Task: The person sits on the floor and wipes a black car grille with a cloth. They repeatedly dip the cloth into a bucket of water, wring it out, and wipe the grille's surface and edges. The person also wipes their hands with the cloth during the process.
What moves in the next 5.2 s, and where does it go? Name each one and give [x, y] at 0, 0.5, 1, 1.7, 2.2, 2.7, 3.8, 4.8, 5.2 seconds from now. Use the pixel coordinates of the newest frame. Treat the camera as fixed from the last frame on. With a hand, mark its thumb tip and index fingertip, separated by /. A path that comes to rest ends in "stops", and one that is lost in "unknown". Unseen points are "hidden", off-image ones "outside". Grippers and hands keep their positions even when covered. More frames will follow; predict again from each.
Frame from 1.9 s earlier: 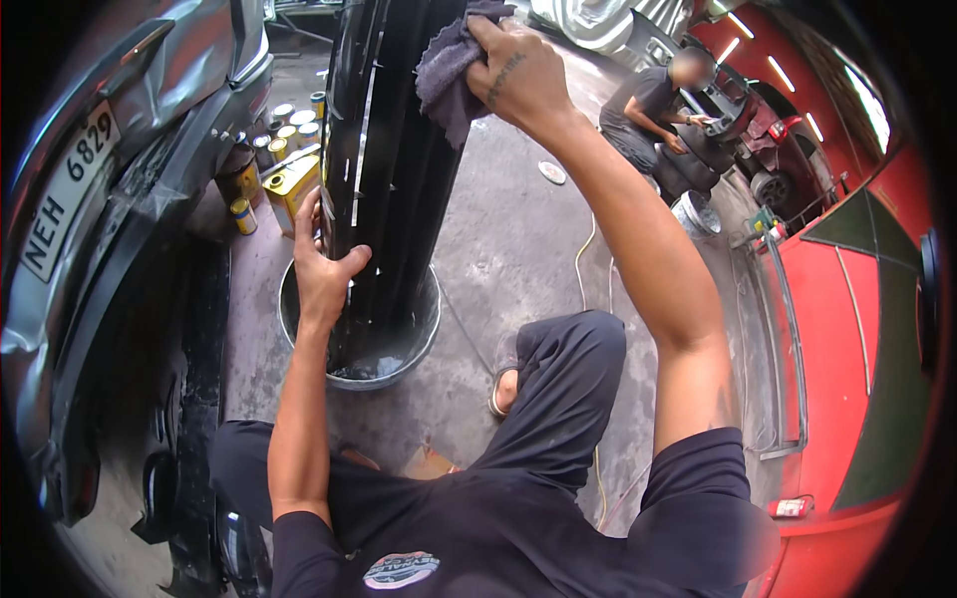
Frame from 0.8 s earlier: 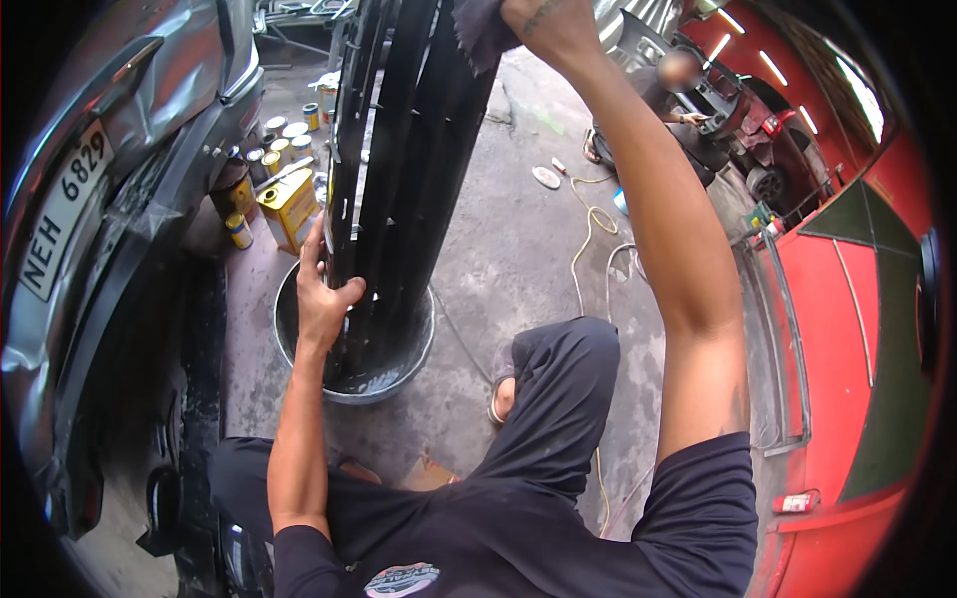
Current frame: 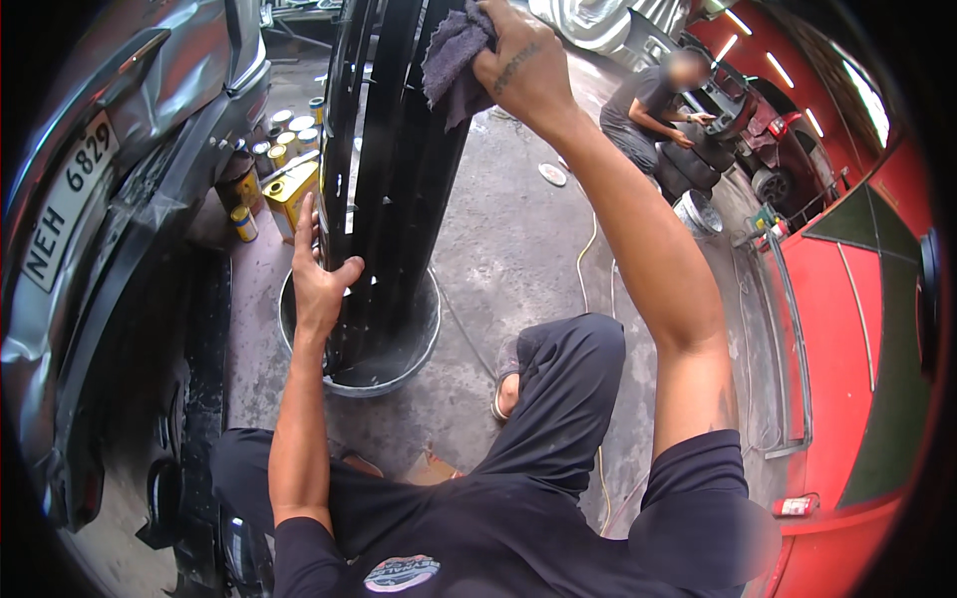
black car grille: [392, 149] [394, 140] [408, 143] [410, 183] [399, 171] [401, 99] [366, 111] [332, 110] [344, 105]
purple-gray cloth: [453, 63] [467, 21] [389, 35] [360, 79] [362, 76] [364, 144] [353, 207] [311, 205] [315, 239]
left hand: [357, 264]/[310, 194] [361, 260]/[306, 193] [378, 262]/[333, 198] [372, 252]/[315, 187] [366, 239]/[306, 180] [364, 238]/[305, 180] [351, 231]/[299, 175] [300, 207]/[262, 173] [301, 218]/[257, 170]
right hand: [493, 38]/[480, 10] outside [436, 2]/outside [385, 85]/[386, 39] [381, 82]/[369, 37] [372, 178]/[353, 141] [376, 229]/[343, 200] [344, 233]/[320, 199] [335, 258]/[320, 221]

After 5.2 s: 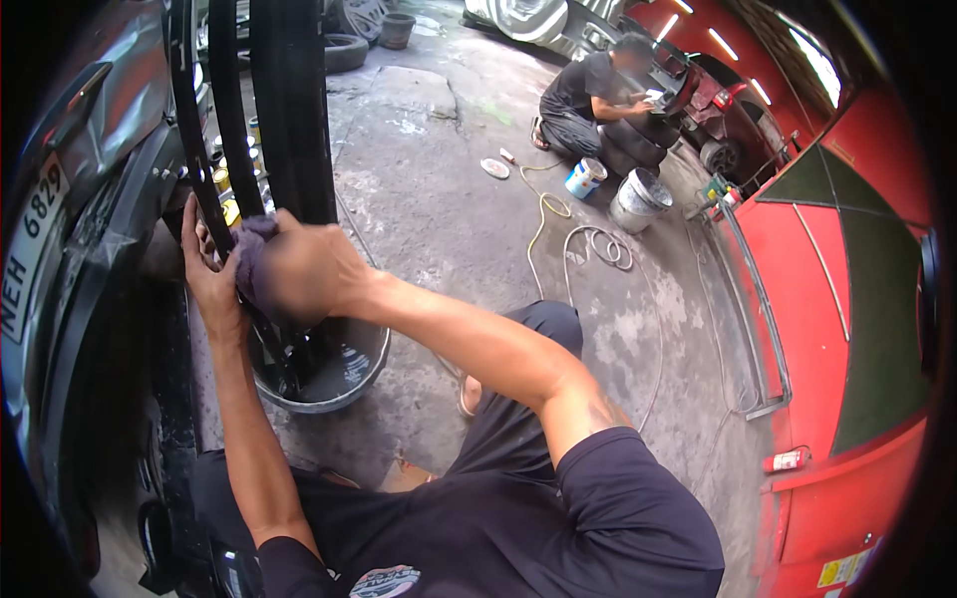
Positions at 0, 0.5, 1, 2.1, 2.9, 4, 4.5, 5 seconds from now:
black car grille: [272, 120] [278, 116] [285, 131] [316, 129] [290, 118] [273, 137] [298, 125] [300, 87]
purple-gray cloth: [254, 257] [268, 256] [307, 160] [369, 159] [290, 186] [333, 291] [355, 54] [354, 153]
left hand: [239, 238]/[194, 195] [246, 236]/[200, 190] [329, 266]/[274, 208] [325, 257]/[279, 194] [297, 237]/[247, 192] [282, 230]/[219, 191] [304, 262]/[248, 205] [295, 267]/[248, 205]
right hand: [275, 273]/[257, 239] [280, 274]/[266, 245] [323, 158]/[304, 132] [376, 156]/[357, 118] [300, 227]/[286, 197] [343, 305]/[341, 293] [350, 53]/[357, 43] [352, 131]/[356, 112]

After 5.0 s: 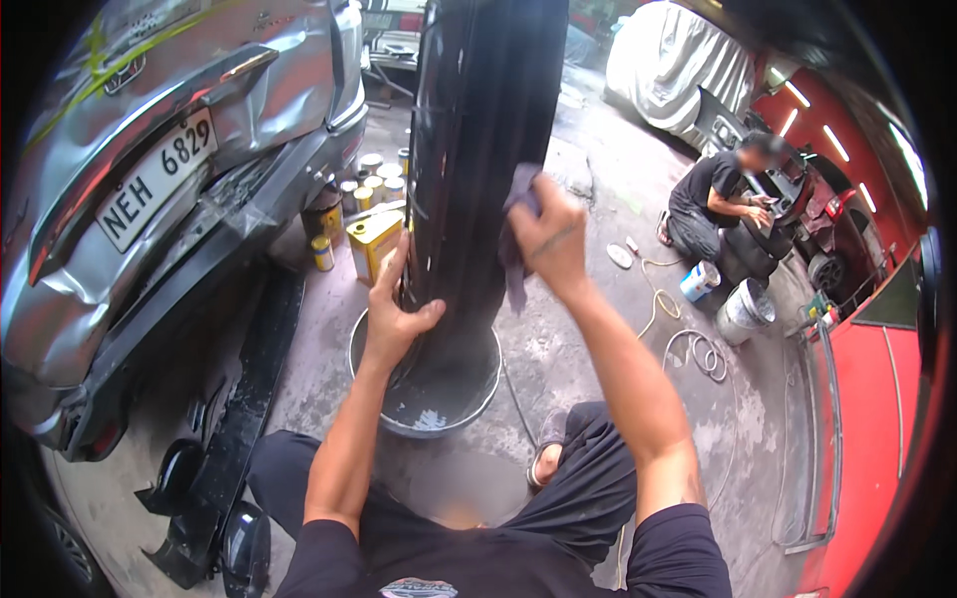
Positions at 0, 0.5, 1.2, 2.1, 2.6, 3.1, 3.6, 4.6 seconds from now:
black car grille: [478, 149] [490, 180] [475, 172] [457, 207] [477, 201] [496, 116] [526, 140] [566, 141]
purple-gray cloth: [517, 224] [567, 137] [531, 268] [465, 339] [449, 352] [486, 169] outside [684, 39]
left hand: [441, 307]/[410, 238] [456, 312]/[425, 235] [448, 289]/[412, 228] [431, 262]/[385, 211] [438, 274]/[404, 217] [452, 296]/[411, 228] [472, 316]/[437, 244] [471, 330]/[440, 248]
right hand: [520, 205]/[525, 189] [585, 78]/[593, 78] [549, 273]/[554, 240] [475, 363]/[468, 334] [442, 366]/[439, 362] [452, 218]/[458, 169] [573, 2]/outside [660, 18]/[678, 13]

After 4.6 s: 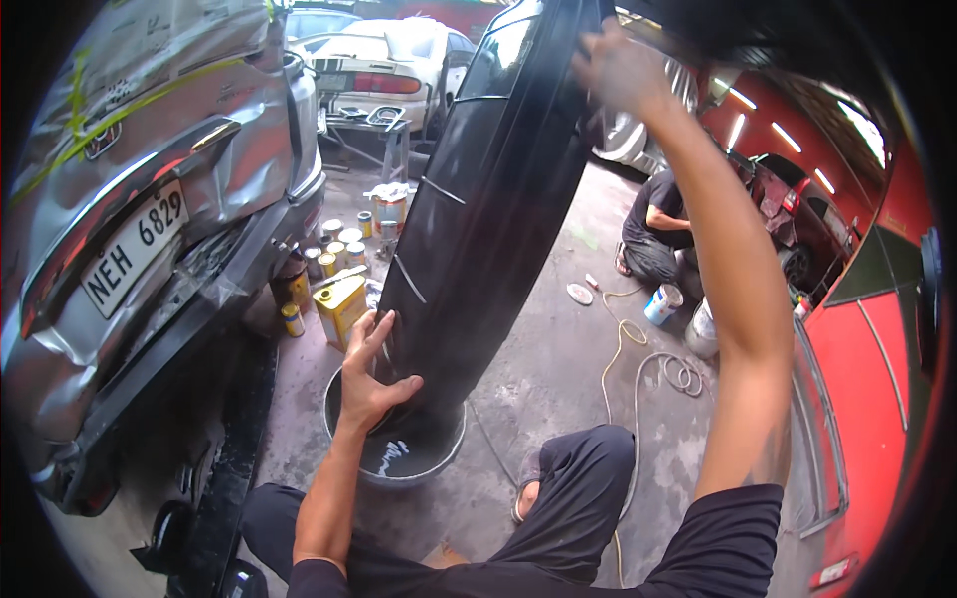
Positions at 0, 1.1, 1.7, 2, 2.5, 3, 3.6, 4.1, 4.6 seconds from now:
black car grille: [490, 202] [469, 220] [472, 211] [488, 182] [549, 204] [482, 280] [415, 363] [432, 359] [440, 372]
purple-gray cloth: [594, 82] [548, 124] [572, 86] [594, 87] [685, 87] [625, 248] [565, 358] [555, 339] [566, 347]
left hand: [422, 385]/[388, 313] [417, 375]/[381, 308] [401, 374]/[376, 301] [400, 273]/[369, 213] [425, 278]/[438, 213] [446, 218]/[467, 190] [353, 338]/[385, 317] [350, 340]/[385, 322] [358, 344]/[389, 327]
right hand: [568, 67]/[587, 57] [543, 134]/[542, 118] [550, 115]/[560, 82] [571, 118]/[581, 79] [685, 98]/[677, 86] [706, 208]/[699, 198] [582, 350]/[583, 341] [555, 342]/[565, 332] [577, 338]/[572, 334]

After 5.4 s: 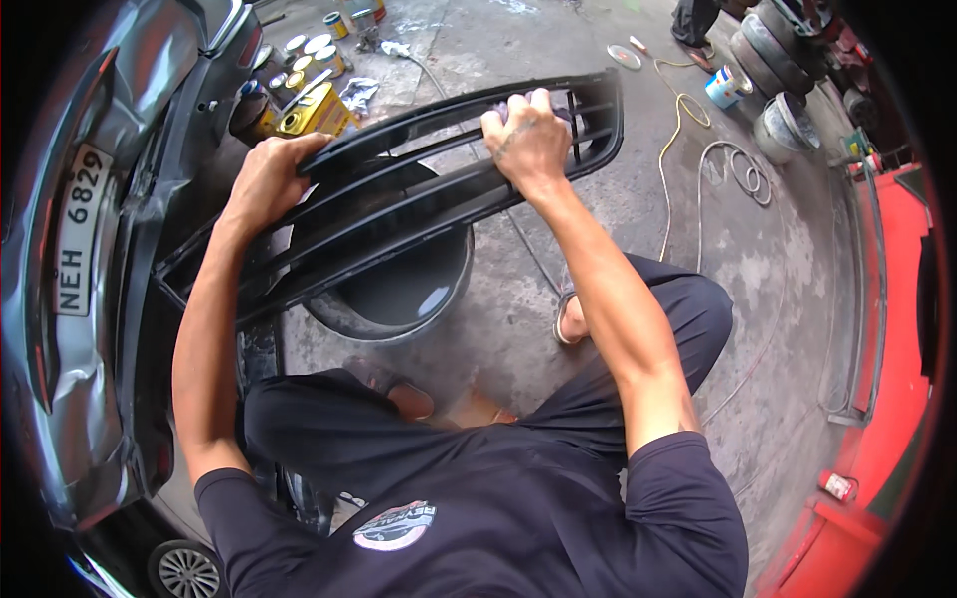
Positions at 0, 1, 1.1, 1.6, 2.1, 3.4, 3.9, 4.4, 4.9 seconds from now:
black car grille: [404, 191] [383, 218] [381, 222] [382, 220] [386, 216] outside [155, 87] [229, 193] [245, 195]
purple-gray cloth: [531, 108] [598, 120] [569, 150] [534, 188] [563, 166] hidden [204, 99] [317, 204] [321, 212]
left hand: [306, 180]/[327, 145] [300, 199]/[330, 159] [298, 206]/[333, 163] [293, 221]/[329, 178] [289, 216]/[326, 174] unknown
right hand: [500, 112]/[515, 118] [593, 145]/[594, 136] [557, 172]/[563, 163] [560, 187]/[558, 169] [570, 180]/[566, 164] unknown

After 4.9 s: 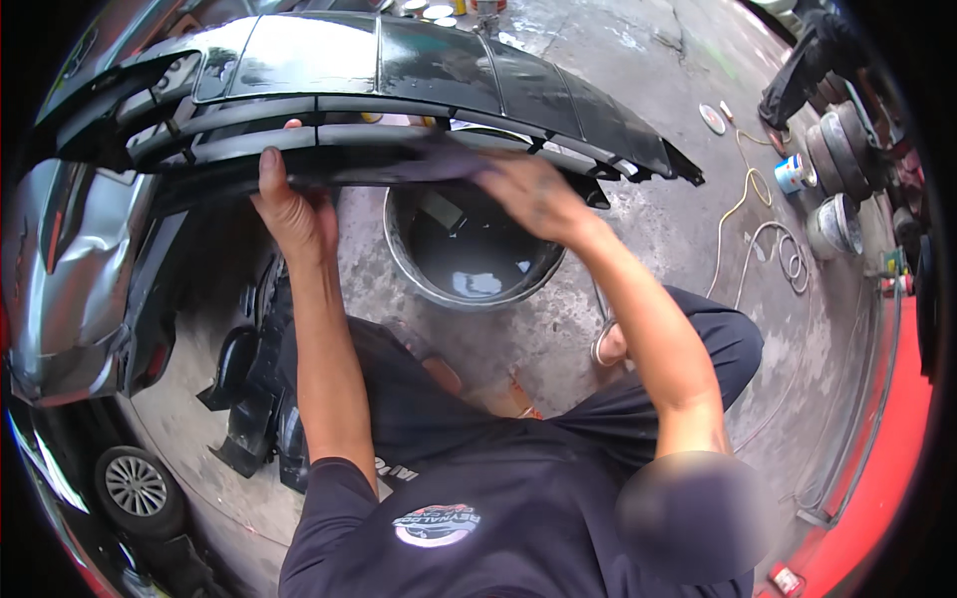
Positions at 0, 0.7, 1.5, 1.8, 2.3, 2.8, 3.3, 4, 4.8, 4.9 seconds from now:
black car grille: [381, 112] [350, 100] [306, 108] [286, 99] [245, 96] [256, 121] [279, 121] [318, 129] [327, 119] [333, 115]
purple-gray cloth: [449, 158] [497, 140] [430, 101] [419, 96] [269, 100] [239, 86] [218, 133] [266, 84] [521, 122] [525, 126]
left hand: [271, 150]/[276, 124] [287, 144]/[288, 134] [270, 134]/[247, 150] [269, 137]/[233, 170] [261, 141]/[224, 176] [291, 130]/[248, 164] [306, 128]/[253, 151] [289, 132]/[251, 155] [272, 143]/[249, 156] [280, 142]/[254, 158]
right hand: [481, 180]/[468, 165] [532, 140]/[518, 122] [473, 91]/[455, 75] [421, 65]/[410, 55] [340, 108]/[291, 96] [308, 92]/[290, 88] [268, 111]/[237, 118] [331, 83]/[287, 82] [547, 142]/[538, 132] [545, 140]/[538, 132]

